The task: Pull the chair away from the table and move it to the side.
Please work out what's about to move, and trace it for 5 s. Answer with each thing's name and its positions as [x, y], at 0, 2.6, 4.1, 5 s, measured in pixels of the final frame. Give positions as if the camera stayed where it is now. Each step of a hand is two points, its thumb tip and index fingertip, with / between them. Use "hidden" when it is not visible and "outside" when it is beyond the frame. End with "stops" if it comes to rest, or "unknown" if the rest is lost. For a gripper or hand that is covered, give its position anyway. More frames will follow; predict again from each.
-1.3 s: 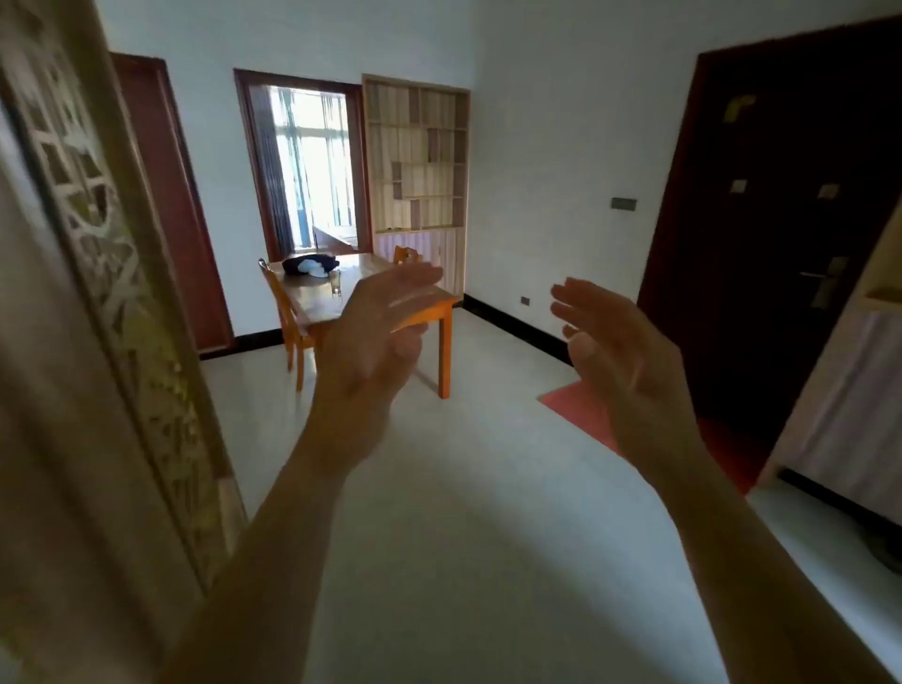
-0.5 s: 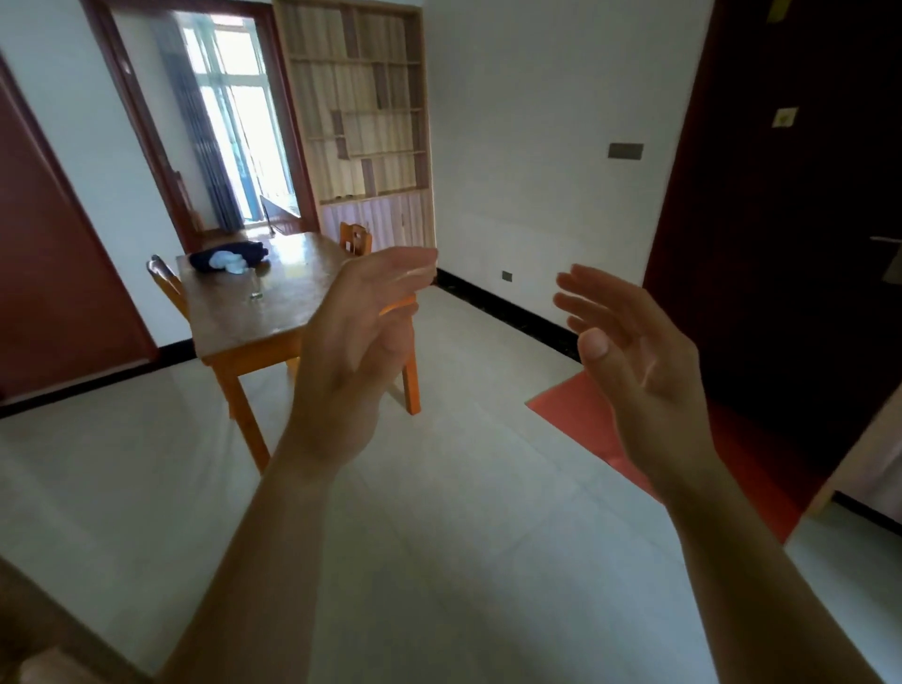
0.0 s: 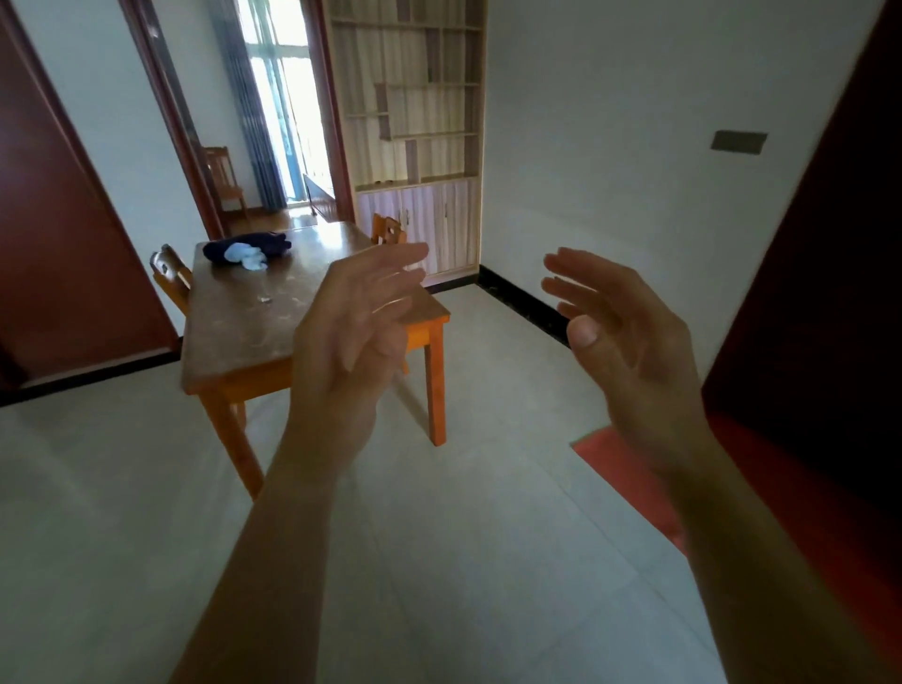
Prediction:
orange wooden chair with slatted back: [388, 234] [388, 234] [388, 244] [440, 224]
left hand: [394, 285]/[415, 231] [449, 131]/[435, 134] [395, 229]/[394, 232] [432, 198]/[434, 194]
right hand: [571, 310]/[558, 255] [451, 138]/[444, 137] [391, 229]/[388, 232] [429, 197]/[426, 197]

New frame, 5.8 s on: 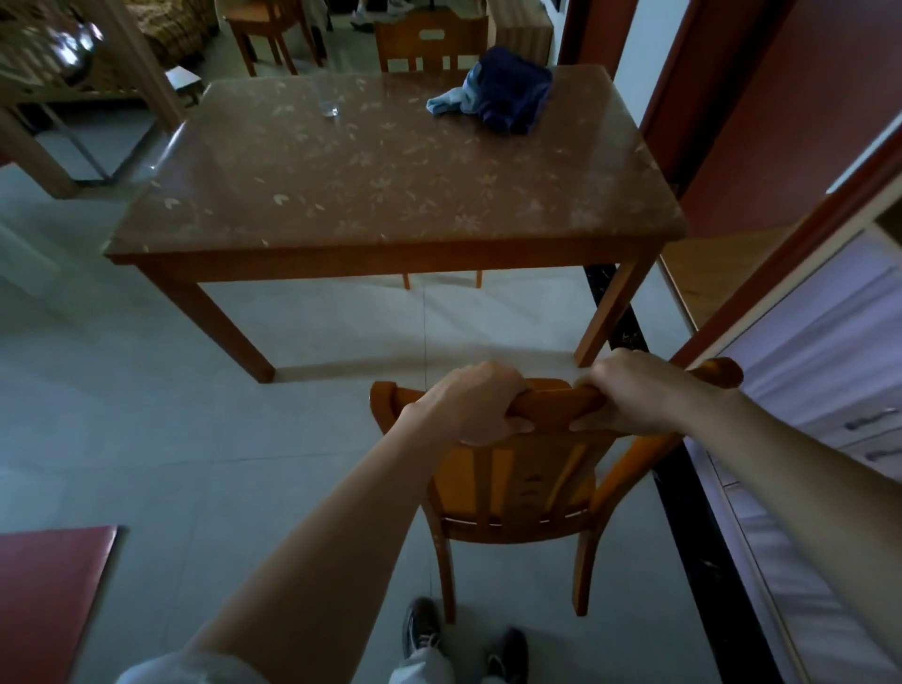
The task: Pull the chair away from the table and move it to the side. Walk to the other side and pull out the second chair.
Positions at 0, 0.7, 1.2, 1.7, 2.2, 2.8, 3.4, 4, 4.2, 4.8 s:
orange wooden chair with slatted back: [519, 487] [565, 543] [552, 579] [562, 634] [551, 655] stops
left hand: [531, 417]/[524, 410] [601, 535]/[593, 531] outside outside outside [59, 574]/[33, 444] outside outside outside outside
right hand: [567, 422]/[587, 419] [653, 545]/[678, 550] outside outside outside [167, 570]/[243, 399] outside outside outside outside

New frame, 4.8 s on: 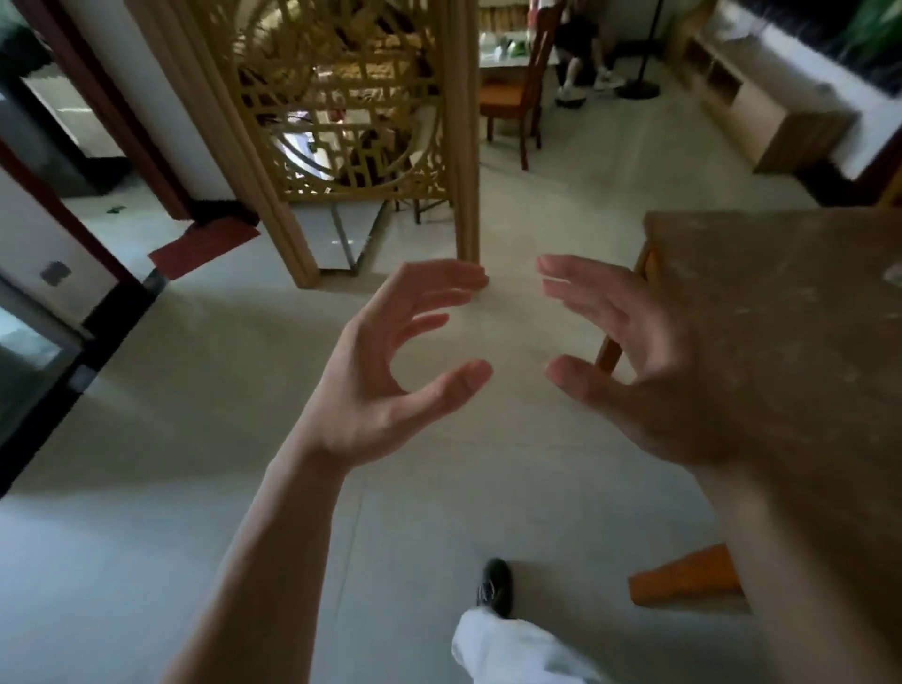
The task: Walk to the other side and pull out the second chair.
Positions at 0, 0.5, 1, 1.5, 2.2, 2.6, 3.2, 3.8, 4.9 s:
left hand: [483, 357]/[468, 266] [486, 112]/[486, 91] [533, 29]/[550, 25] outside outside outside outside outside outside
right hand: [544, 350]/[547, 250] [503, 136]/[518, 101] [540, 51]/[569, 42] [649, 9]/outside outside outside outside outside outside

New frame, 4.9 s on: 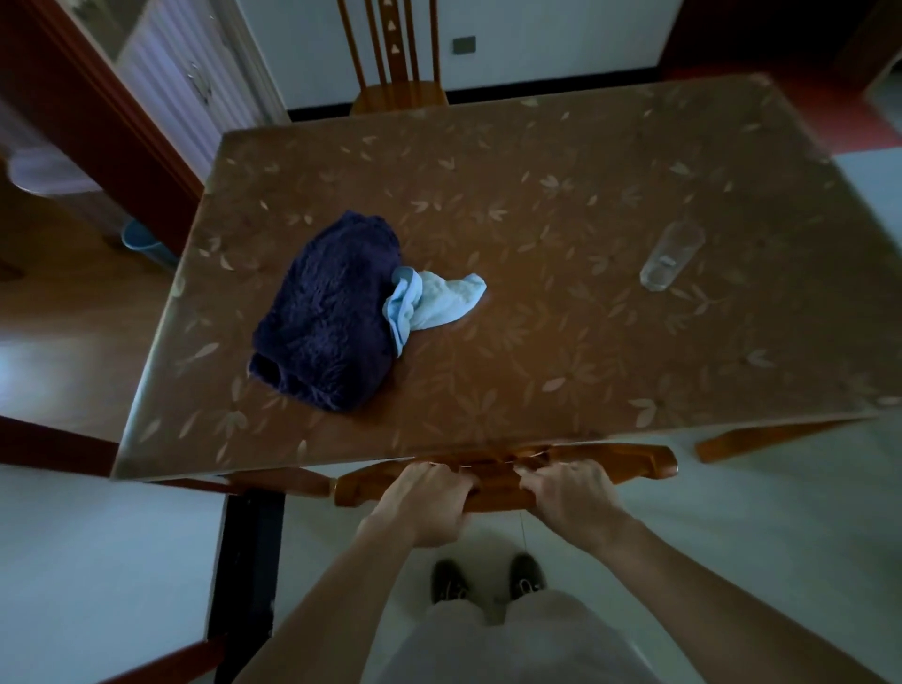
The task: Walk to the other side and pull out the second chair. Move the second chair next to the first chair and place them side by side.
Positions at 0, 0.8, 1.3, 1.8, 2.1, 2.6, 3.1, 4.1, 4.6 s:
orange wooden chair with slatted back: [499, 482] outside outside outside outside outside outside outside outside
left hand: [478, 501]/[476, 493] outside outside outside outside outside outside outside outside
right hand: [528, 477]/[525, 483] outside outside unknown

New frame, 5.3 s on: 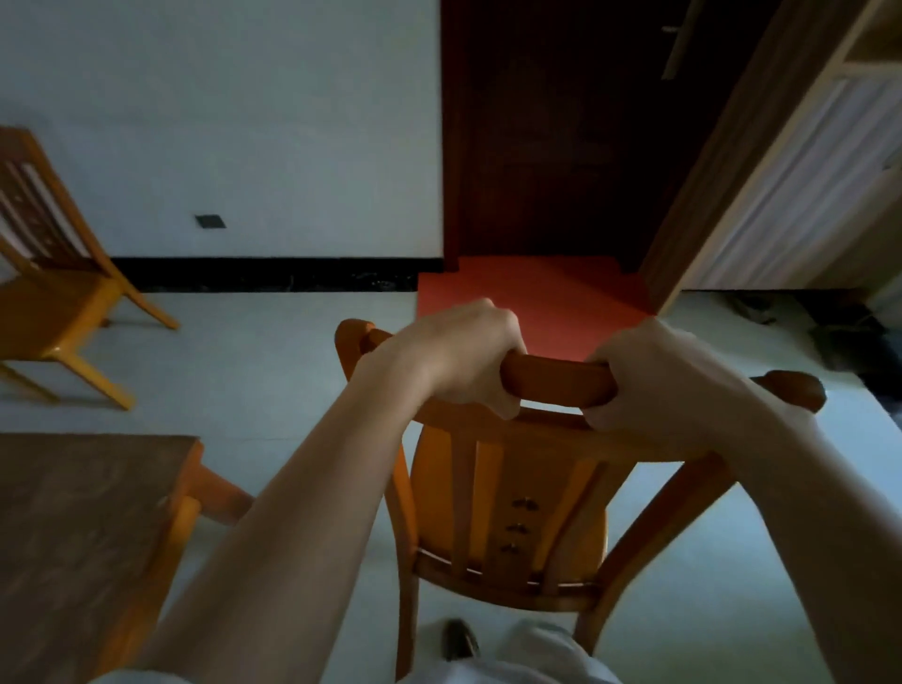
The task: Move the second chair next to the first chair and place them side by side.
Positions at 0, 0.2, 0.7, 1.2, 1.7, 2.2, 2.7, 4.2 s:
orange wooden chair with slatted back: [514, 515] [488, 400] [400, 244] [276, 172] [178, 145] [90, 156] [35, 170] [75, 149]
left hand: [510, 402]/[501, 395] [466, 308]/[461, 290] [358, 182]/[349, 171] [224, 126]/[208, 109] [117, 126]/[106, 130] [28, 163]/[15, 157] outside [72, 138]/[80, 140]
right hand: [586, 409]/[614, 406] [526, 302]/[545, 293] [394, 169]/[394, 160] [259, 114]/[264, 101] [135, 109]/[131, 83] [26, 140]/[6, 107] outside [58, 136]/[50, 138]

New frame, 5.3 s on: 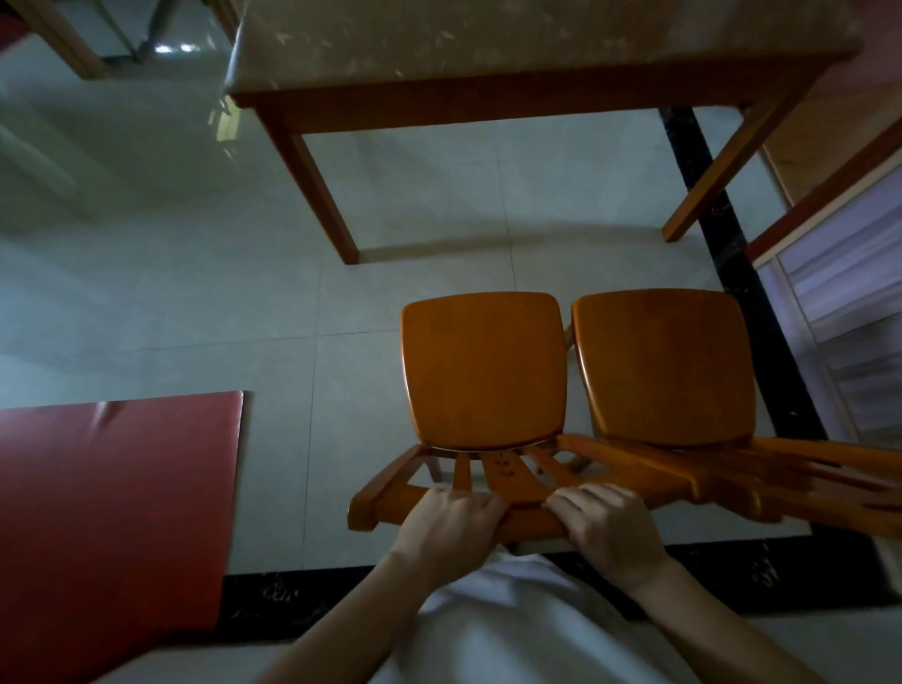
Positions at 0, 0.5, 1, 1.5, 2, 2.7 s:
orange wooden chair with slatted back: [496, 437] [497, 424] [496, 423] [492, 419] [496, 419] [515, 437]
left hand: [510, 516]/[502, 511] [508, 474]/[505, 467] [527, 502]/[525, 449] [441, 404]/[438, 369] [428, 443]/[432, 412] [444, 460]/[455, 440]
right hand: [542, 512]/[554, 505] [551, 469]/[557, 460] [526, 516]/[524, 443] [581, 410]/[587, 356] [621, 434]/[613, 427] [674, 462]/[658, 455]

